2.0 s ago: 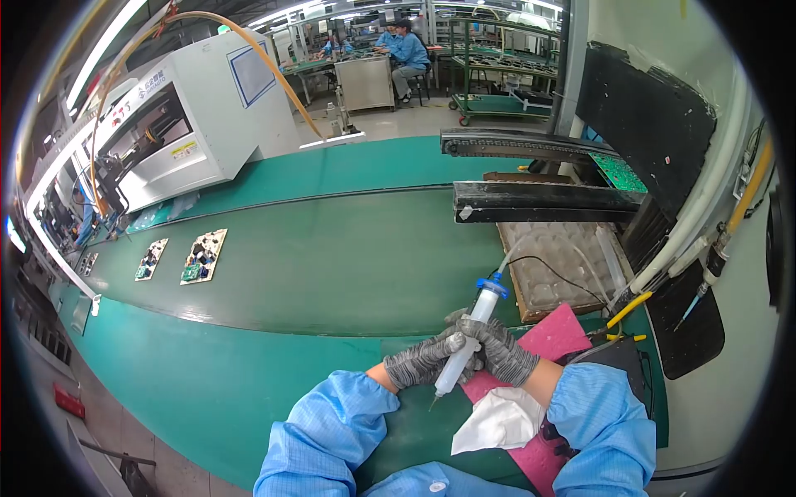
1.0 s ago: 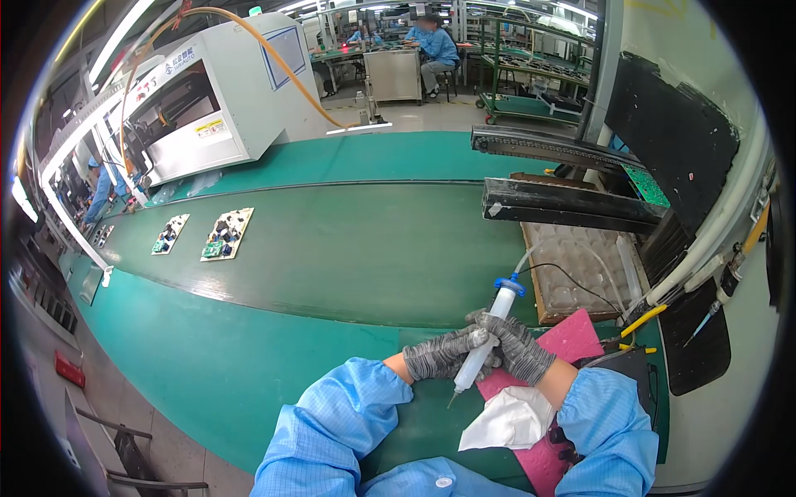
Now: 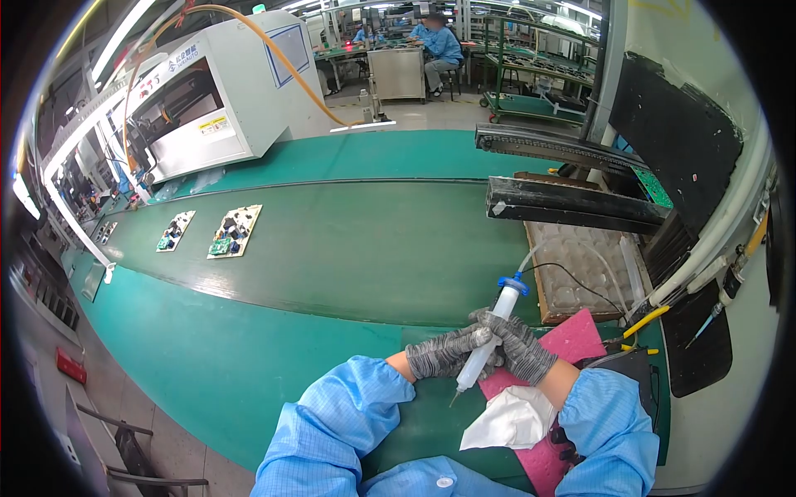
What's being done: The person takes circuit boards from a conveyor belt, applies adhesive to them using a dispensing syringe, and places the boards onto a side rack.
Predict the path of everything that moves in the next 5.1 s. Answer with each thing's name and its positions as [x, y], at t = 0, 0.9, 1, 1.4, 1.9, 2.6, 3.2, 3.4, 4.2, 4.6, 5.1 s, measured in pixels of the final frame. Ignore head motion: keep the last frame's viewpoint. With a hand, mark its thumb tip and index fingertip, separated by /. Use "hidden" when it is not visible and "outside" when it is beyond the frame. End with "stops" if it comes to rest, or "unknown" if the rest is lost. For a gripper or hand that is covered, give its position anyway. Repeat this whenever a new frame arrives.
dispensing syringe with blue cap: [488, 337] [487, 338] [487, 338] [487, 337] [486, 337] [504, 313] [498, 309] [498, 309] [528, 291] [520, 290] [520, 290]
cream circuit board with green underside: [235, 231] [235, 231] [235, 231] [235, 231] [235, 231] [235, 231] [249, 230] [251, 234] [444, 347] [438, 345] [436, 345]
left hand: [485, 330]/[501, 342] [485, 334]/[499, 340] [485, 335]/[500, 341] [484, 335]/[499, 341] [485, 332]/[499, 343] [302, 267]/[296, 240] [236, 243]/[238, 239] [247, 240]/[239, 248] [466, 399]/[462, 355] [463, 401]/[458, 357] [460, 401]/[455, 361]
right hand: [488, 317]/[476, 319] [487, 316]/[476, 320] [488, 316]/[476, 320] [489, 316]/[476, 319] [488, 316]/[476, 319] [507, 289]/[499, 290] [503, 281]/[495, 286] [503, 281]/[495, 286] [519, 282]/[530, 273] [506, 284]/[521, 271] [505, 283]/[522, 269]

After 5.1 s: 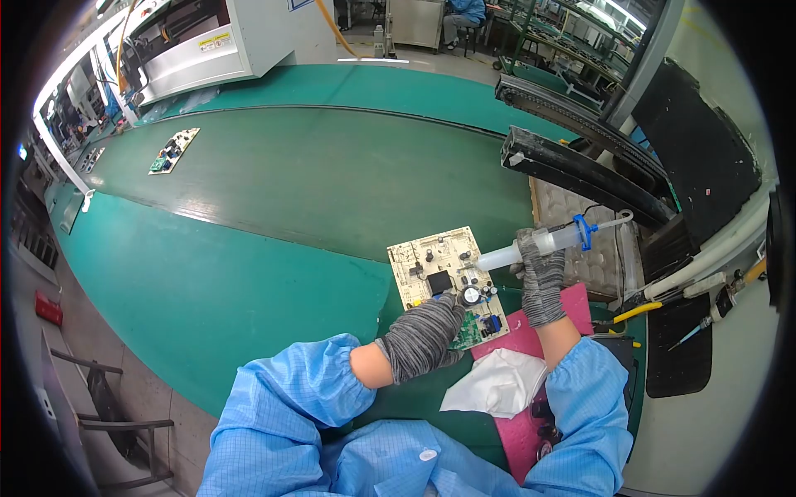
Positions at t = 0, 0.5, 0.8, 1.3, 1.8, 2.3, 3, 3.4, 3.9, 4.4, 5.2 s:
dispensing syringe with blue cap: [531, 248] [530, 248] [530, 248] [572, 242] [556, 248] [542, 248] stops
cream circuit board with green underside: [446, 290] [446, 289] [447, 290] [478, 298] [352, 208] [389, 121] [546, 120] [543, 125] [568, 132] stops
left hand: [460, 352]/[458, 310] [460, 353]/[458, 314] [460, 354]/[457, 312] [473, 355]/[477, 304] [270, 189]/[309, 196] [329, 119]/[334, 124] [528, 99]/[526, 106] [524, 102]/[523, 110] [471, 84]/[461, 112] [232, 162]/[217, 151] [210, 156]/[197, 153]
right hand: [518, 238]/[534, 228] [519, 239]/[534, 229] [519, 239]/[533, 230] [580, 229]/[579, 224] [556, 234]/[561, 236] [539, 236]/[546, 234] [534, 235]/[543, 233] [535, 234]/[541, 231] [541, 234]/[536, 235] [547, 234]/[544, 235] [554, 230]/[547, 235]

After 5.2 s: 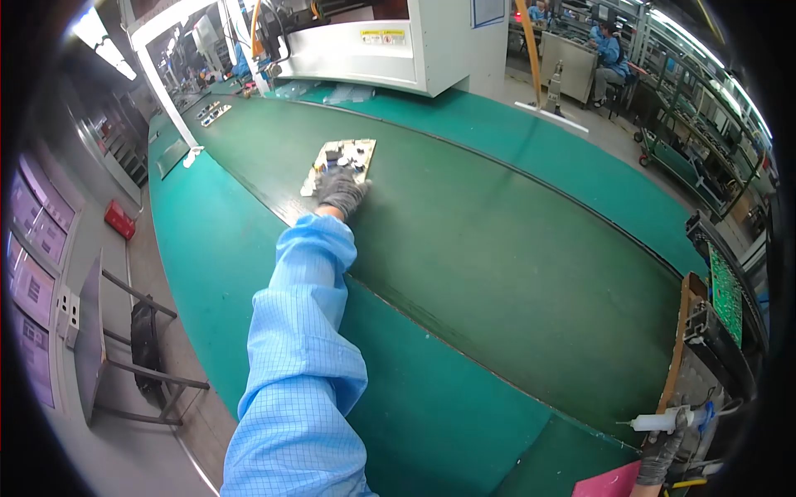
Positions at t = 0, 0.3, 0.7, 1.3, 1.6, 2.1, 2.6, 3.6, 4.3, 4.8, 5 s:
dispensing syringe with blue cap: [669, 421] [676, 418] [678, 417] [680, 418] [667, 416] [661, 416] [661, 418] [697, 422] [675, 418] [666, 410] [664, 407]
cream circuit board with green underside: [340, 168] [423, 220] [536, 285] [602, 456] [597, 455] [591, 452] [591, 450] [642, 445] [537, 337] [724, 250] [733, 271]
left hand: [369, 184]/[350, 171] [476, 253]/[459, 223] [535, 332]/[540, 288] [578, 491]/[599, 457] outside/[588, 463] outside/[585, 461] outside/[583, 461] [606, 476]/[610, 436] [486, 314]/[490, 304] [691, 208]/[689, 207] [712, 230]/[706, 232]
right hand: [686, 412]/[679, 411] [688, 412]/[687, 405] [686, 409]/[684, 405] [691, 409]/[691, 402] [671, 409]/[678, 400] [663, 407]/[670, 399] [664, 407]/[667, 404] [708, 415]/[706, 412] [682, 408]/[682, 406] [673, 400]/[673, 398] [670, 398]/[673, 394]

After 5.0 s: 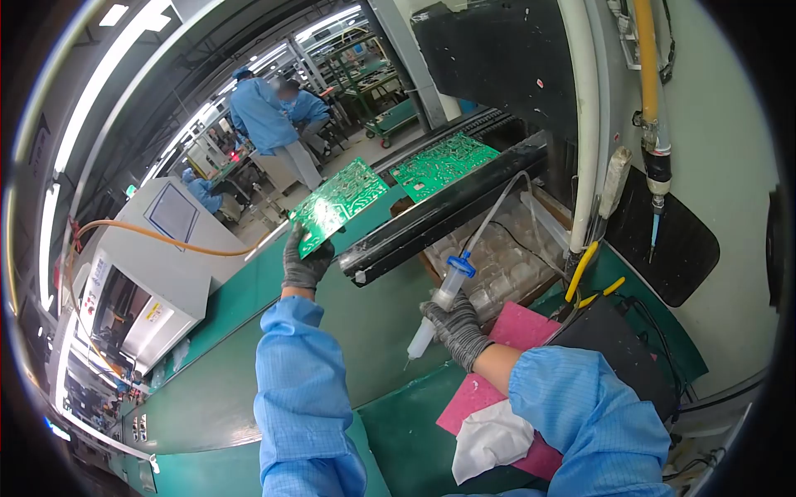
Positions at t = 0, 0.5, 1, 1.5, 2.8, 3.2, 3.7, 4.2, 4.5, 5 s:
dispensing syringe with blue cap: [437, 311] [436, 312] [435, 312] [415, 335] [405, 394] stops
cream circuit board with green underside: [338, 205] [369, 211] stops
left hand: [298, 223]/[308, 221] [328, 222]/[338, 222] [322, 219]/[347, 225] [351, 361]/[389, 355] [387, 383]/[418, 393] [383, 380]/[417, 406] [378, 385]/[421, 400] [377, 383]/[413, 406] [379, 384]/[415, 403] [391, 378]/[420, 402]
right hand: [423, 306]/[436, 293] [421, 306]/[433, 294] [420, 306]/[433, 294] [404, 327]/[407, 323] [394, 373]/[401, 381] [395, 373]/[398, 382] [395, 373]/[401, 385] [396, 374]/[402, 384] [396, 375]/[402, 383] [391, 376]/[395, 387]

